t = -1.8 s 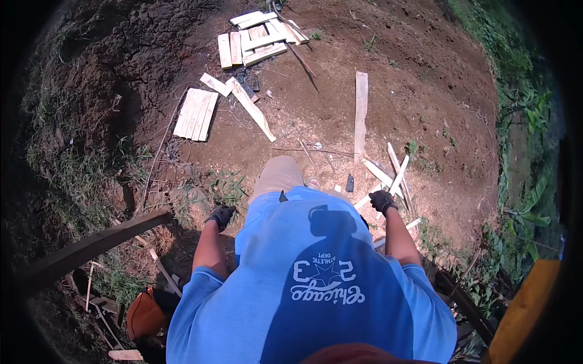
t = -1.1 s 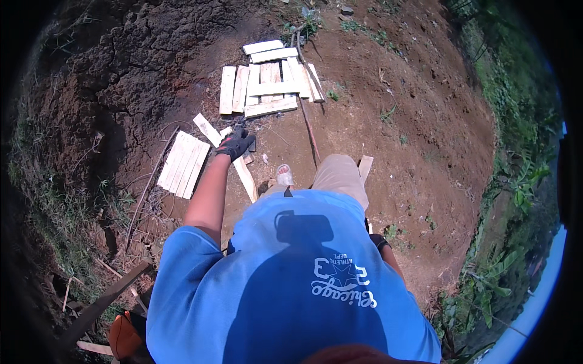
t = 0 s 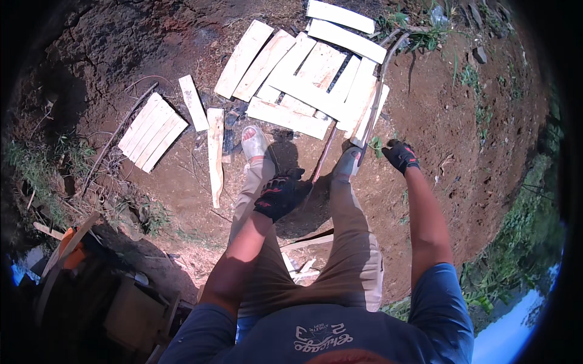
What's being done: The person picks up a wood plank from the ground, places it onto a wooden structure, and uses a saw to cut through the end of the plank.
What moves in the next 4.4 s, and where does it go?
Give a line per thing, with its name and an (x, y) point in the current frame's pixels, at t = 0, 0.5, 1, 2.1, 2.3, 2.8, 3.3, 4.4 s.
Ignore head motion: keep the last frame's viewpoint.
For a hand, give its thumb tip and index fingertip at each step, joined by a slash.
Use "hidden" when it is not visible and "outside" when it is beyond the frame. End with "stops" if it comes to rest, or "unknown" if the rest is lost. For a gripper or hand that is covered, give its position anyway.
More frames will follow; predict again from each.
wood plank with dark-stained end: (312, 66) (312, 66) (312, 66) (312, 66) (312, 66) (301, 80) (273, 106) (261, 108)
wood plank with dark knots: (329, 70) (329, 70) (329, 70) (329, 70) (329, 70) (323, 78) (298, 111) (267, 113)
narrow pale wood plank: (345, 80) (345, 80) (345, 80) (345, 80) (345, 80) (345, 80) (345, 80) (345, 109)
short whitish wood plank: (308, 95) (302, 88) (299, 112) (295, 123) stops
left hand: (308, 186)/(302, 170) (326, 181)/(318, 168) (317, 178)/(310, 163) (308, 172)/(305, 160) (299, 156)/(296, 143) (298, 163)/(296, 152) (289, 125)/(271, 122) (273, 126)/(265, 128)
right hand: (385, 148)/(391, 142) (319, 108)/(327, 89) (307, 139)/(320, 122) (298, 94)/(327, 102) (300, 84)/(330, 97) (303, 91)/(307, 97) (295, 144)/(295, 129) (343, 119)/(342, 118)

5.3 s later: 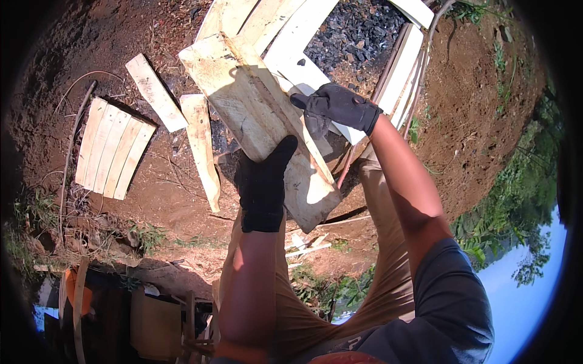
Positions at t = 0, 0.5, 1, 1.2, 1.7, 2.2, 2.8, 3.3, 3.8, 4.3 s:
wood plank with dark-stained end: (255, 132) (214, 150) (231, 149) (245, 147) (407, 309) outside outside (104, 349) (121, 305) (148, 335)
wood plank with dark knots: (271, 123) (237, 137) (250, 138) (266, 136) (433, 252) hidden outside (109, 349) hidden hidden
narrow pale wood plank: (290, 123) (241, 123) (267, 123) (279, 131) (467, 260) hidden outside (113, 349) hidden hidden
smooth pale wood plank: (301, 27) (299, 27) (350, 16) (429, 21) (547, 214) hidden outside (111, 343) hidden hidden
left hand: (292, 139)/(269, 131) (266, 149)/(246, 140) (270, 149)/(253, 140) (279, 150)/(255, 139) (394, 273)/(380, 236) outside outside (194, 357)/(186, 345) (244, 329)/(255, 321) (207, 334)/(209, 333)
right hand: (304, 102)/(307, 106) (290, 24)/(295, 34) (355, 12)/(361, 16) (436, 25)/(435, 26) (543, 205)/(542, 188) unknown

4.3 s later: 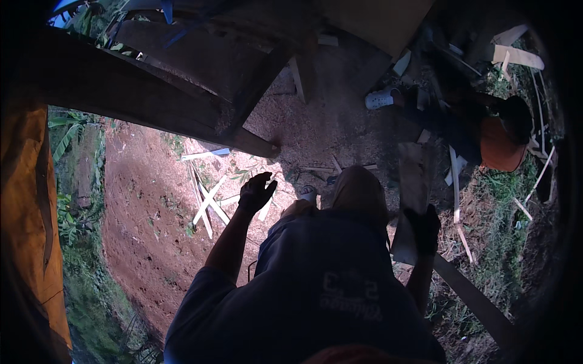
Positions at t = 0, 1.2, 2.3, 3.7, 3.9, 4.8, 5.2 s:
wood plank with dark-stained end: (413, 196) (280, 16) (276, 12) (201, 47) (198, 55) (189, 59) (194, 44)
wood plank with dark knots: hidden (278, 14) (275, 10) (202, 44) (199, 52) (191, 55) (196, 41)
narrow pale wood plank: hidden (277, 11) (272, 6) (206, 45) (204, 52) (197, 57) (201, 40)
smooth pale wood plank: hidden outside outside (173, 1) (174, 7) (187, 8) outside
blue handsaw with red handle: hidden (222, 12) (180, 27) stops
left hand: (275, 184)/(269, 174) (206, 12)/(196, 9) (200, 15)/(186, 26) (199, 33)/(204, 40) (198, 46)/(201, 49) (190, 49)/(198, 53) (197, 33)/(203, 37)
right hand: (407, 212)/(423, 209) (290, 13)/(286, 6) (287, 12)/(283, 4) (221, 42)/(209, 38) (218, 45)/(207, 43) (214, 13)/(204, 14) (209, 37)/(203, 34)

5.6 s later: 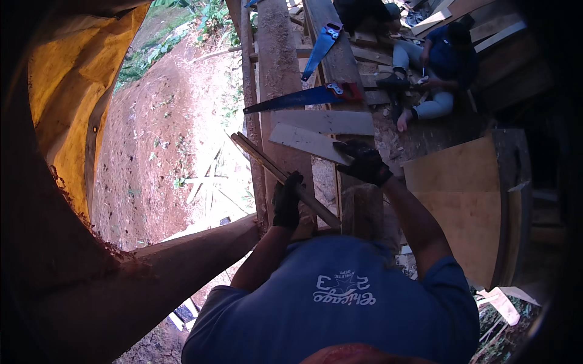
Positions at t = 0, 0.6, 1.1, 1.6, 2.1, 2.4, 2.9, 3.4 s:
wood plank with dark-stained end: (283, 182) (280, 191) (278, 191) (273, 189) (274, 185) (288, 158) (350, 166) (242, 198)
wood plank with dark knots: (287, 178) (282, 188) (281, 188) (277, 187) (278, 182) (301, 159) (370, 174) (319, 174)
narrow pale wood plank: (317, 146) (320, 146) (319, 144) (320, 143) (316, 140) (323, 131) stops
left hand: (294, 176)/(295, 173) (284, 186)/(288, 185) (286, 188)/(287, 183) (282, 186)/(285, 184) (283, 183)/(283, 182) (312, 176)/(283, 164) (358, 185)/(341, 155) (265, 195)/(246, 184)
right hand: (339, 169)/(338, 144) (336, 165)/(337, 135) (348, 159)/(363, 124) (348, 157)/(361, 125) (343, 149)/(358, 121) (347, 179)/(342, 165) (366, 173)/(374, 152) (314, 179)/(302, 163)

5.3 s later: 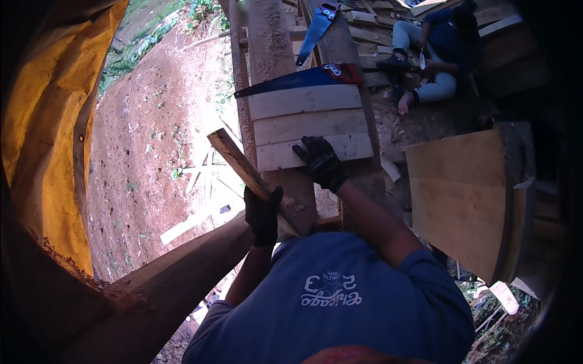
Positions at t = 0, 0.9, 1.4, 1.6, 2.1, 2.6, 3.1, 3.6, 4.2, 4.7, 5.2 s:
wood plank with dark-stained end: (255, 184) (325, 163) (317, 168) (317, 167) (314, 166) (315, 171) (315, 166) (313, 160) (319, 154) stops
wood plank with dark knots: (314, 151) (313, 131) stops
left hand: (279, 190)/(263, 184) (323, 184)/(313, 147) (315, 181)/(319, 154) (316, 184)/(314, 158) (282, 164)/(251, 164) (270, 178)/(251, 169) (281, 184)/(260, 167) (275, 178)/(264, 168) (285, 180)/(253, 167) (325, 195)/(309, 168) (323, 196)/(311, 168)
right hand: (304, 163)/(296, 147) (396, 147)/(401, 139) (354, 183)/(372, 160) (355, 177)/(372, 157) (357, 164)/(377, 150) (363, 173)/(376, 156) (358, 171)/(376, 149) (352, 172)/(371, 145) (371, 256)/(356, 221) (373, 302)/(366, 287) (354, 292)/(342, 280)

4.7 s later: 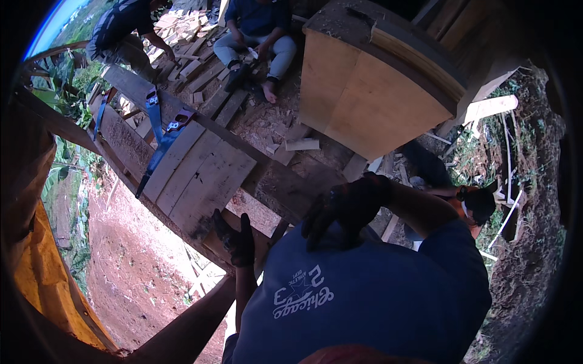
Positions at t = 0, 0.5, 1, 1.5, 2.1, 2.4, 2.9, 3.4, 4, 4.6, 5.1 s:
long yellowish wood board: (421, 56) (421, 56) (421, 56) (421, 56) (404, 49) (409, 43) (429, 18) (336, 91) (233, 138) (228, 138) (227, 139)
right hand: (335, 249)/(315, 245) (304, 258)/(290, 259) (392, 108)/(398, 86) (427, 66)/(432, 45) (423, 68)/(429, 50) (420, 60)/(425, 43) (444, 29)/(429, 23) (339, 71)/(326, 88) (227, 137)/(228, 136) (218, 138)/(228, 136) (219, 137)/(229, 134)

